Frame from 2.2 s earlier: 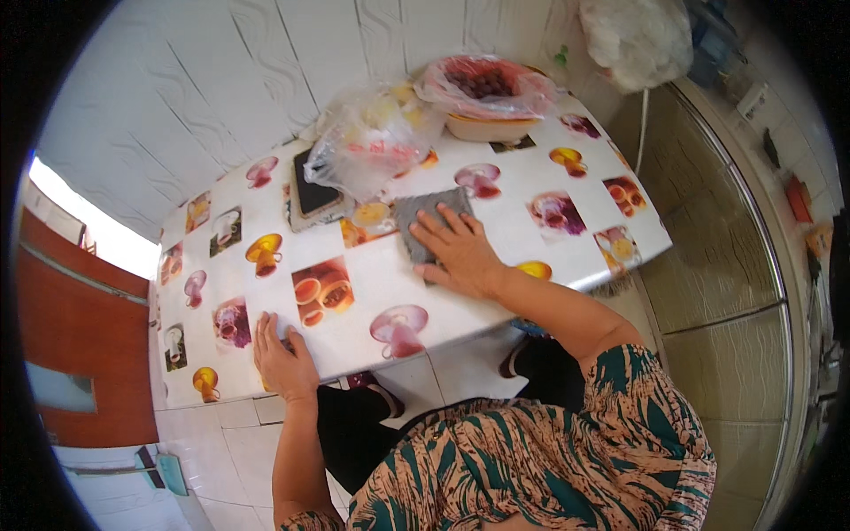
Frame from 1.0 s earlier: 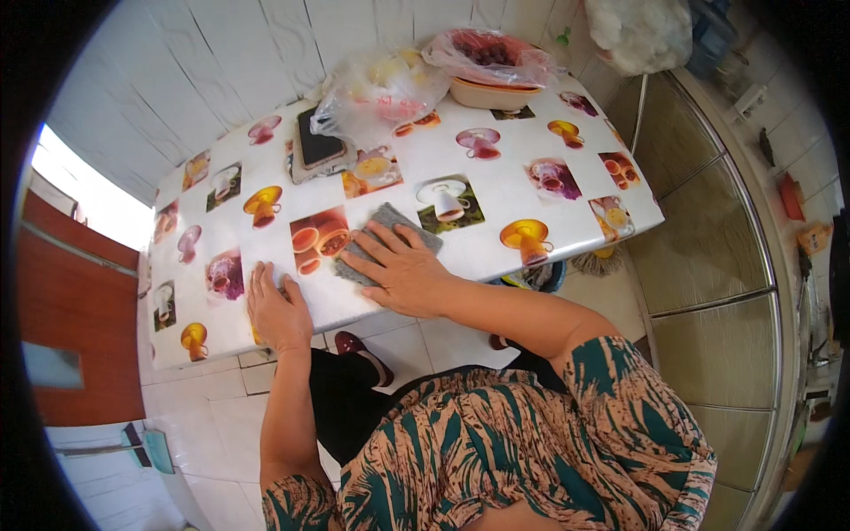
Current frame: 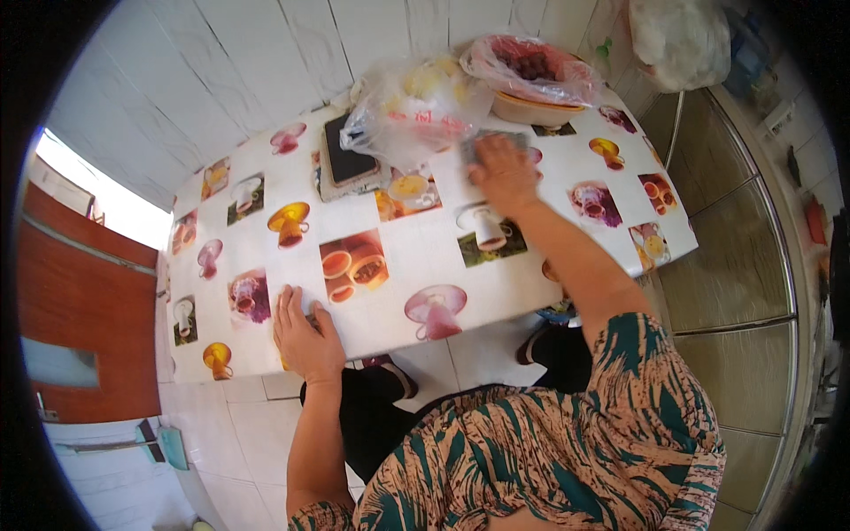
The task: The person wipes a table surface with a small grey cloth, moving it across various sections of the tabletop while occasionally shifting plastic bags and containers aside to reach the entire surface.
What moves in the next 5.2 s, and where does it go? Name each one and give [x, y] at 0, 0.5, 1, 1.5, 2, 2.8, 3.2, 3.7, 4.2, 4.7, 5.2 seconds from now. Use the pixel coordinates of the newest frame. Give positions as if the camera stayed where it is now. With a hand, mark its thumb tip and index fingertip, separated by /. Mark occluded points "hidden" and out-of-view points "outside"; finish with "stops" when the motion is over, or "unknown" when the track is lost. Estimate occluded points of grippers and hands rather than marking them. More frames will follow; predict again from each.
small grey cloth: [495, 155] [632, 222] [478, 290] [634, 243] [401, 297] [455, 189] [433, 186] [360, 285] [360, 285] [313, 245] [377, 317]
left hand: [315, 308]/[297, 292] [314, 302]/[296, 288] [306, 295]/[290, 282] [306, 295]/[289, 281] [308, 296]/[290, 282] [315, 306]/[295, 291] [322, 304]/[301, 289] [315, 297]/[294, 283] [350, 286]/[329, 260] [350, 236]/[329, 209] [417, 321]/[406, 280]
right hand: [472, 168]/[481, 143] [613, 226]/[623, 205] [441, 322]/[437, 280] [605, 243]/[618, 220] [382, 333]/[364, 294] [428, 210]/[436, 172] [416, 211]/[417, 174] [378, 260]/[371, 216] [481, 238]/[497, 198] stops

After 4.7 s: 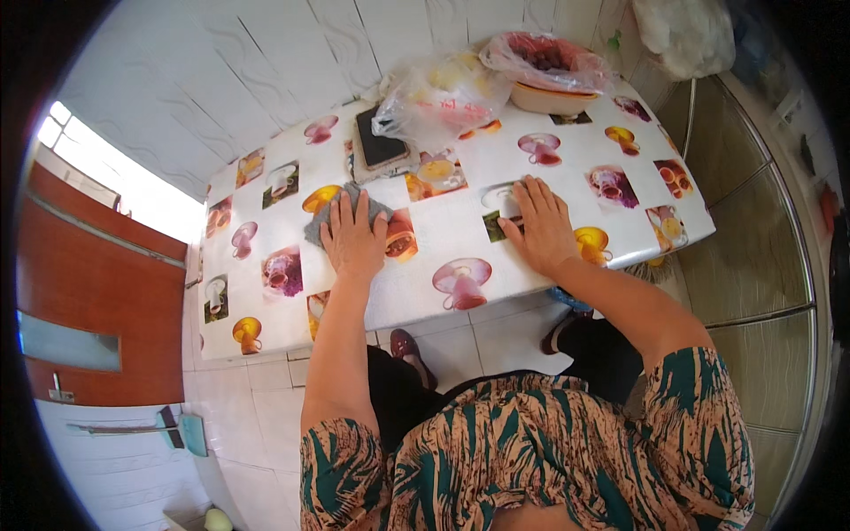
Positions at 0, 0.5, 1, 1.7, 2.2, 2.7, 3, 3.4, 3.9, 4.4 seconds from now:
small grey cloth: [348, 220] [407, 283] [247, 329] [317, 191] [292, 147] [213, 213] [209, 249] [212, 321] [255, 340] [370, 298]
left hand: [382, 217]/[362, 191] [445, 295]/[435, 255] [266, 313]/[240, 302] [347, 196]/[333, 173] [319, 145]/[308, 131] [226, 202]/[211, 198] [219, 243]/[205, 238] [227, 308]/[209, 299] [284, 328]/[260, 310] [416, 287]/[394, 255]
right hand: [507, 221]/[521, 185] [507, 217]/[520, 181] [506, 217]/[519, 181] [517, 227]/[530, 186] [535, 237]/[536, 192] [538, 235]/[539, 191] [533, 232]/[535, 189] [523, 221]/[529, 182] [518, 207]/[526, 177] [556, 206]/[558, 181]

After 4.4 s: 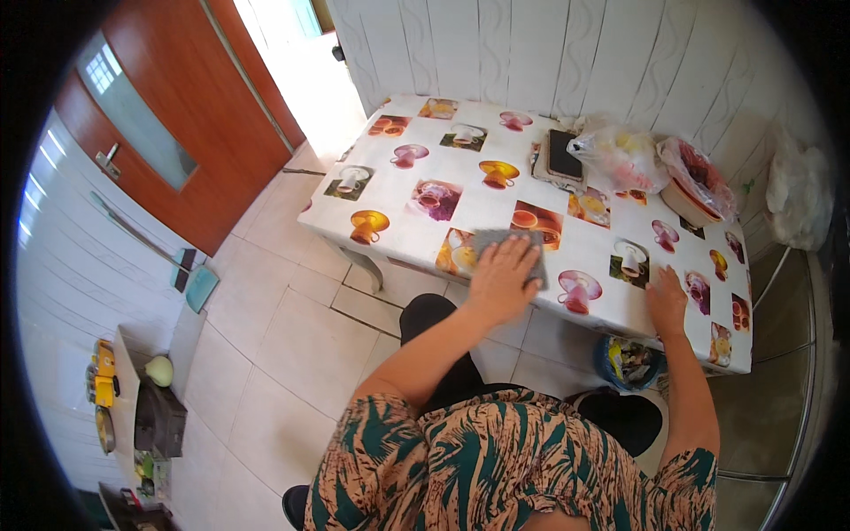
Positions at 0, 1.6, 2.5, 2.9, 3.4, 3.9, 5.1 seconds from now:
small grey cloth: [509, 259] [446, 221] [469, 232] [474, 230] [475, 229] [464, 230] [344, 195]
left hand: [533, 279]/[530, 245] [466, 234]/[460, 203] [500, 218]/[489, 216] [504, 219]/[499, 217] [507, 227]/[495, 201] [495, 233]/[485, 202] [369, 185]/[343, 179]
right hand: [651, 287]/[661, 270] [658, 304]/[675, 289] unknown

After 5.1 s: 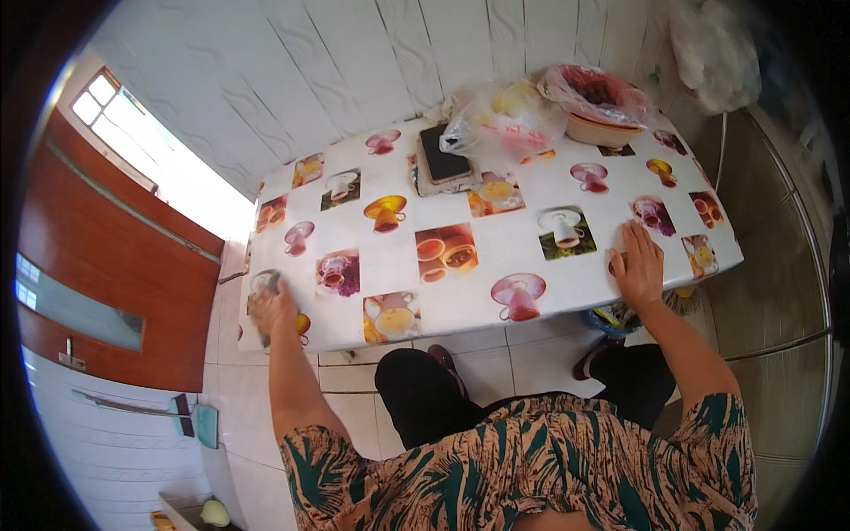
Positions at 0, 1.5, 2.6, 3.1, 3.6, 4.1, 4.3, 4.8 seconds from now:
small grey cloth: [267, 301] [500, 283] [652, 245] [567, 267] [541, 261] [701, 246] [629, 218] [534, 202]
left hand: [282, 281]/[259, 285] [538, 277]/[507, 241] [421, 269]/[393, 253] [424, 271]/[395, 256] [422, 271]/[395, 254] [419, 272]/[392, 256] [417, 273]/[392, 257] [415, 280]/[391, 263]
right hand: [616, 254]/[627, 227] [605, 243]/[622, 217] [625, 247]/[641, 217] [529, 286]/[545, 240] [514, 288]/[529, 245] [673, 236]/[696, 224] [598, 234]/[621, 205] [516, 229]/[515, 194]

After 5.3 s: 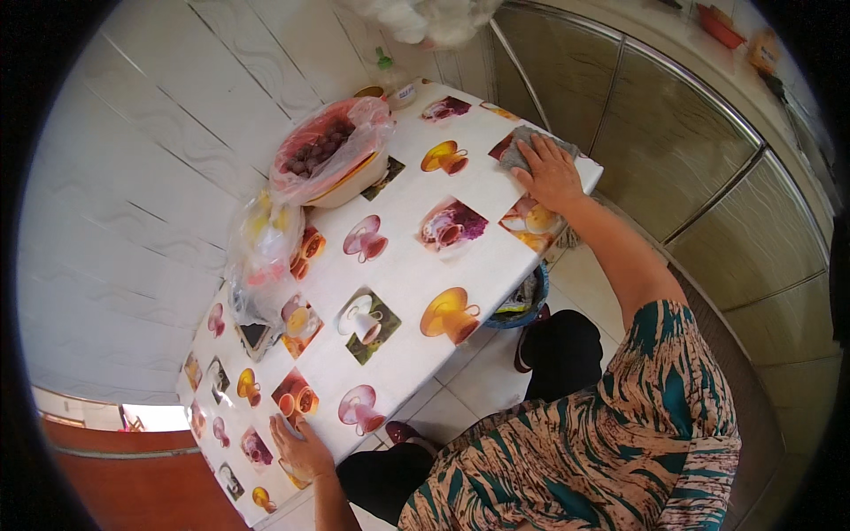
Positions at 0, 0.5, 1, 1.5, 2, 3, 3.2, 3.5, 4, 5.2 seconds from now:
small grey cloth: [537, 154] [514, 190] [414, 152] [464, 114] [563, 161] [404, 363] [398, 373] [393, 376] [348, 415] [530, 211]
left hand: [298, 421]/[276, 418] [296, 422]/[276, 420] [297, 430]/[277, 428] [295, 438]/[274, 434] [293, 414]/[272, 413] unknown
right hand: [512, 174]/[519, 145] [495, 215]/[492, 180] [403, 174]/[396, 153] [446, 130]/[447, 110] [543, 174]/[546, 146] [400, 405]/[384, 363] [412, 392]/[385, 363] [424, 380]/[373, 377] [374, 422]/[333, 415] [521, 228]/[523, 188]

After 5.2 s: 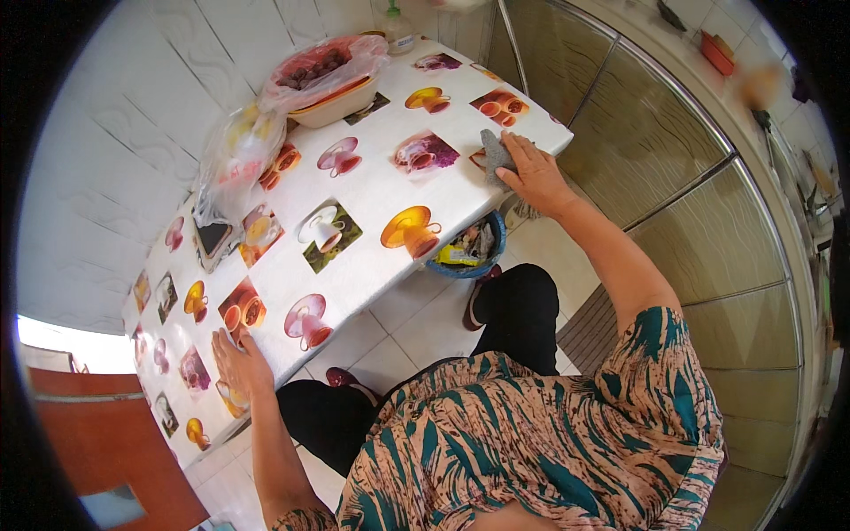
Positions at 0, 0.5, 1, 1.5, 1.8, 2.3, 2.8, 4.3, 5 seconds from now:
small grey cloth: [510, 157] [500, 153] [427, 177] [424, 183] [426, 187] [436, 186] [478, 161] [529, 121] [289, 222]
right hand: [499, 170]/[506, 135] [487, 175]/[488, 145] [431, 165]/[431, 160] [444, 195]/[447, 187] [449, 206]/[456, 196] [399, 213]/[402, 168] [460, 179]/[459, 148] [509, 127]/[519, 105] [282, 251]/[274, 217]

